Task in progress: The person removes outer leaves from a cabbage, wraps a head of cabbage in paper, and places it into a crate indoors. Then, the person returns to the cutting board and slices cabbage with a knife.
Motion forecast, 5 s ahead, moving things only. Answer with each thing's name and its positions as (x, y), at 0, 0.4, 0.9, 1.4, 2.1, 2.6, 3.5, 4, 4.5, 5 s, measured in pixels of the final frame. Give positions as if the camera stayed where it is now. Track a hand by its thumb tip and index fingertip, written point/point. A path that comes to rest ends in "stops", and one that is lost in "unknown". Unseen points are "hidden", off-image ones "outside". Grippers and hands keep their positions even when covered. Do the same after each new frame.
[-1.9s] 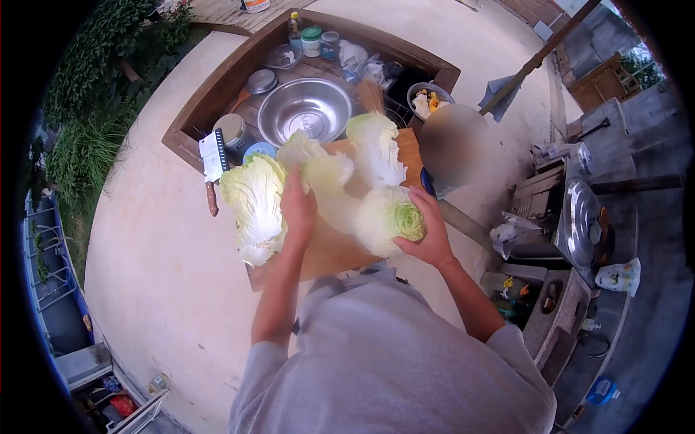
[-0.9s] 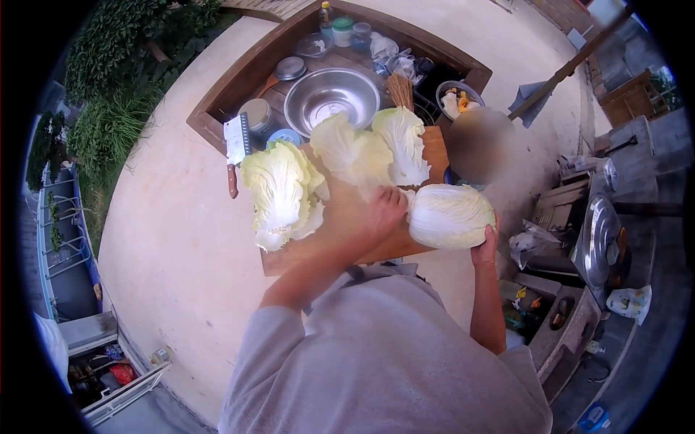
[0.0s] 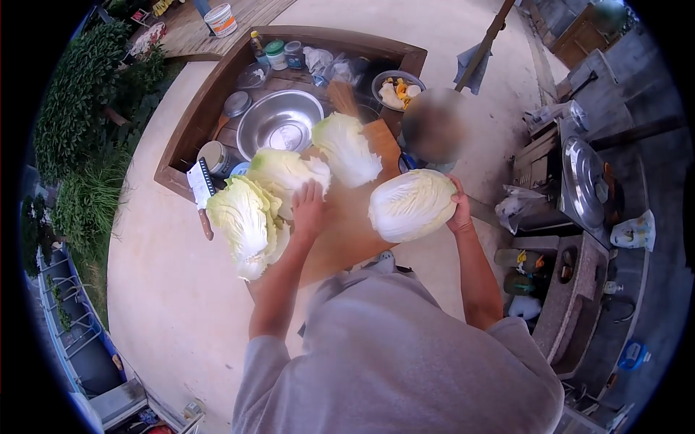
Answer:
napa cabbage head: (413, 205) (380, 214) (361, 209) (354, 211) (359, 221) (345, 214) (366, 207) (396, 208) (426, 205) (429, 195)
cabbage leaf: hidden hidden hidden hidden hidden hidden hidden (338, 177) (341, 194) (299, 172)
left hand: (326, 206)/(316, 183) (362, 227)/(351, 180) (353, 232)/(334, 194) (331, 227)/(321, 202) (352, 232)/(344, 192) (330, 197)/(333, 180) (351, 215)/(344, 170) (338, 191)/(334, 176) (348, 206)/(336, 193) (398, 225)/(408, 210)
right hand: (453, 196)/(443, 174) (407, 207)/(384, 166) (366, 221)/(381, 169) (375, 229)/(371, 177) (363, 234)/(361, 182) (346, 225)/(346, 189) (395, 214)/(386, 181) (411, 211)/(427, 182) (459, 197)/(460, 187) (456, 192)/(456, 184)

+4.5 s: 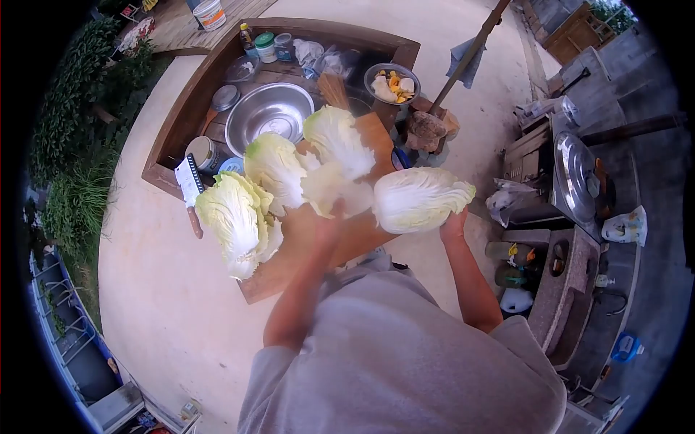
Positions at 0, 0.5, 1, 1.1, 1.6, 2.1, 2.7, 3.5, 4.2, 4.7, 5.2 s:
napa cabbage head: (420, 200) (423, 190) (418, 199) (417, 199) (388, 198) (362, 204) (349, 203) (377, 190) (407, 185) stops
cabbage leaf: (335, 190) (292, 168) hidden hidden hidden hidden hidden hidden hidden hidden hidden
cabbage leaf: hidden (420, 251) (289, 164) (285, 172) (276, 175) stops
cabbage leaf: hidden hidden hidden hidden hidden (332, 186) (326, 194) (319, 219) (346, 217) (331, 221) (308, 223)
left hand: (341, 201)/(328, 188) (394, 222)/(405, 206) (295, 175)/(278, 164) (296, 190)/(271, 175) (386, 224)/(379, 172) (339, 193)/(330, 164) (364, 236)/(323, 183) (301, 231)/(291, 202) (330, 247)/(331, 227) (351, 241)/(338, 203) (361, 205)/(358, 198)
right hand: (454, 191)/(454, 182) (451, 187)/(451, 179) (451, 191)/(452, 181) (450, 192)/(452, 181) (402, 205)/(415, 170) (383, 204)/(376, 170) (358, 193)/(348, 173) (396, 182)/(409, 156) (443, 172)/(439, 160) (438, 171)/(437, 159) (439, 168)/(437, 156)

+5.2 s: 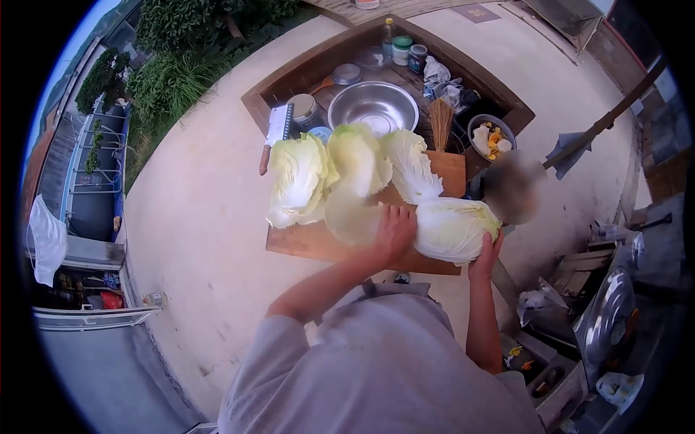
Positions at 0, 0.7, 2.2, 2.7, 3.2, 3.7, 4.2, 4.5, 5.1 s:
napa cabbage head: (455, 229) (452, 231) (423, 237) (411, 227) (439, 234) (455, 235) (459, 231) (460, 233) (471, 236)
cabbage leaf: (355, 216) (390, 166) (354, 163) stops
cabbage leaf: hidden hidden (401, 221) (392, 220) (359, 221) (429, 219) (411, 204) (401, 196) (392, 195)
left hand: (406, 227)/(407, 219) (395, 223)/(395, 225) (403, 222)/(403, 212) (382, 220)/(395, 199) (338, 214)/(335, 210) (431, 245)/(398, 204) (443, 246)/(427, 216) (424, 230)/(415, 222) (428, 227)/(419, 214)
right hand: (489, 233)/(495, 223) (488, 232)/(491, 218) (423, 252)/(456, 211) (406, 239)/(442, 194) (454, 241)/(473, 211) (476, 233)/(480, 212) (487, 232)/(485, 215) (491, 230)/(485, 217) (513, 232)/(490, 218)

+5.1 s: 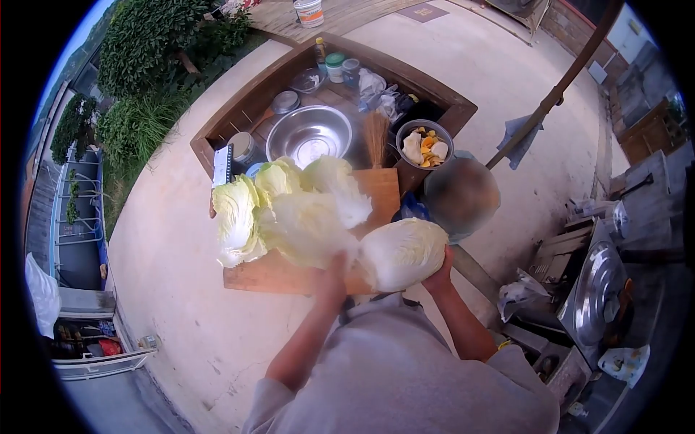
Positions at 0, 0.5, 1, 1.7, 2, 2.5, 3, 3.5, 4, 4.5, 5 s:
napa cabbage head: (403, 254) (411, 269) (383, 262) (320, 258) (319, 259) (324, 262) (322, 262) (321, 262) (319, 259) (325, 263) (324, 268)
crumpled white paper sheet: (371, 85) (371, 85) (371, 85) (371, 85) (371, 85) (371, 85) (371, 85) (371, 85) (360, 71) (489, 107) (464, 311)
cabbage leaf: (311, 228) (337, 194) stops
left hand: (344, 255)/(336, 243) (335, 208)/(344, 221) (309, 258)/(331, 260) (273, 254)/(291, 247) (271, 243)/(286, 247) (297, 258)/(286, 246) (302, 246)/(290, 238) (302, 251)/(288, 240) (301, 246)/(287, 239) (298, 262)/(287, 247) (308, 295)/(287, 276)
right hand: (449, 243)/(423, 231) (454, 254)/(426, 235) (423, 246)/(397, 235) (332, 267)/(338, 228) (339, 263)/(336, 245) (363, 260)/(362, 248) (371, 107)/(371, 104) (370, 93)/(370, 87) (364, 70)/(367, 67) (508, 114)/(501, 107) (482, 312)/(485, 305)

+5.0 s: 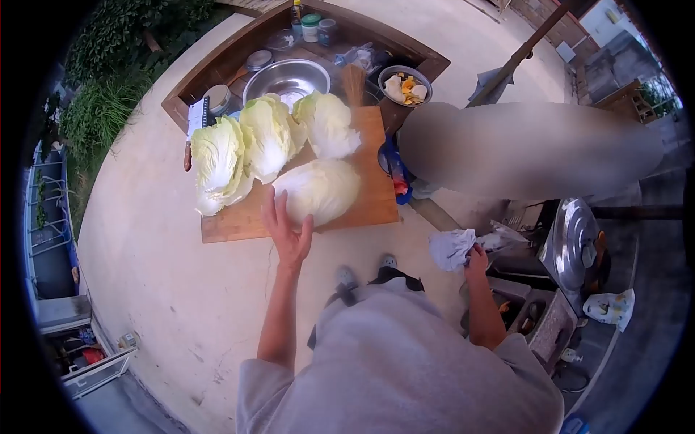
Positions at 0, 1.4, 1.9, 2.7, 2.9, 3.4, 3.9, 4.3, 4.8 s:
crumpled white paper sheet: (452, 248) (456, 222) (486, 232) (461, 237) (456, 230) (487, 225) (495, 219) (489, 183) (477, 186)
left hand: (307, 215)/(286, 192) (431, 242)/(444, 224) (434, 245)/(427, 223) (466, 200)/(458, 197) (462, 201)/(454, 196) (449, 238)/(449, 214) (438, 207)/(438, 206) (452, 201)/(450, 207) (423, 196)/(423, 207)
right hand: (470, 247)/(472, 241) (475, 231)/(474, 227) (523, 239)/(519, 231) (488, 222)/(494, 212) (481, 204)/(475, 204) (519, 192)/(522, 195) (532, 207)/(542, 194) (499, 223)/(481, 237) (487, 219)/(481, 219)

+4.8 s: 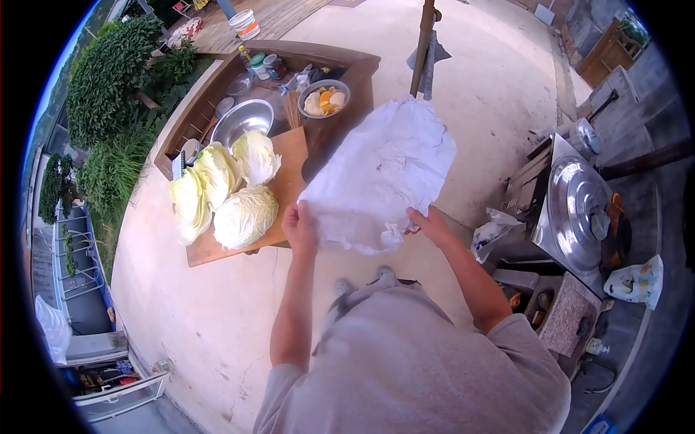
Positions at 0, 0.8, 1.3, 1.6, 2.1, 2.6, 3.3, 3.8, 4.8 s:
napa cabbage head: (245, 217) (245, 217) (245, 217) hidden hidden hidden (210, 268) (195, 367) outside
crumpled white paper sheet: (380, 177) (234, 159) (222, 208) (228, 228) (233, 215) (234, 224) (205, 300) (194, 361) outside
left hand: (303, 202)/(308, 211) (188, 214)/(184, 203) (194, 231)/(193, 235) (186, 230)/(188, 228) (218, 209)/(221, 197) (227, 235)/(220, 211) (179, 315)/(170, 316) (192, 383)/(191, 366) outside
right hand: (408, 210)/(408, 211) (287, 151)/(284, 140) (253, 174)/(234, 177) (273, 182)/(251, 181) (255, 227)/(259, 245) (260, 226)/(255, 216) (242, 260)/(228, 268) (166, 340)/(176, 351) outside

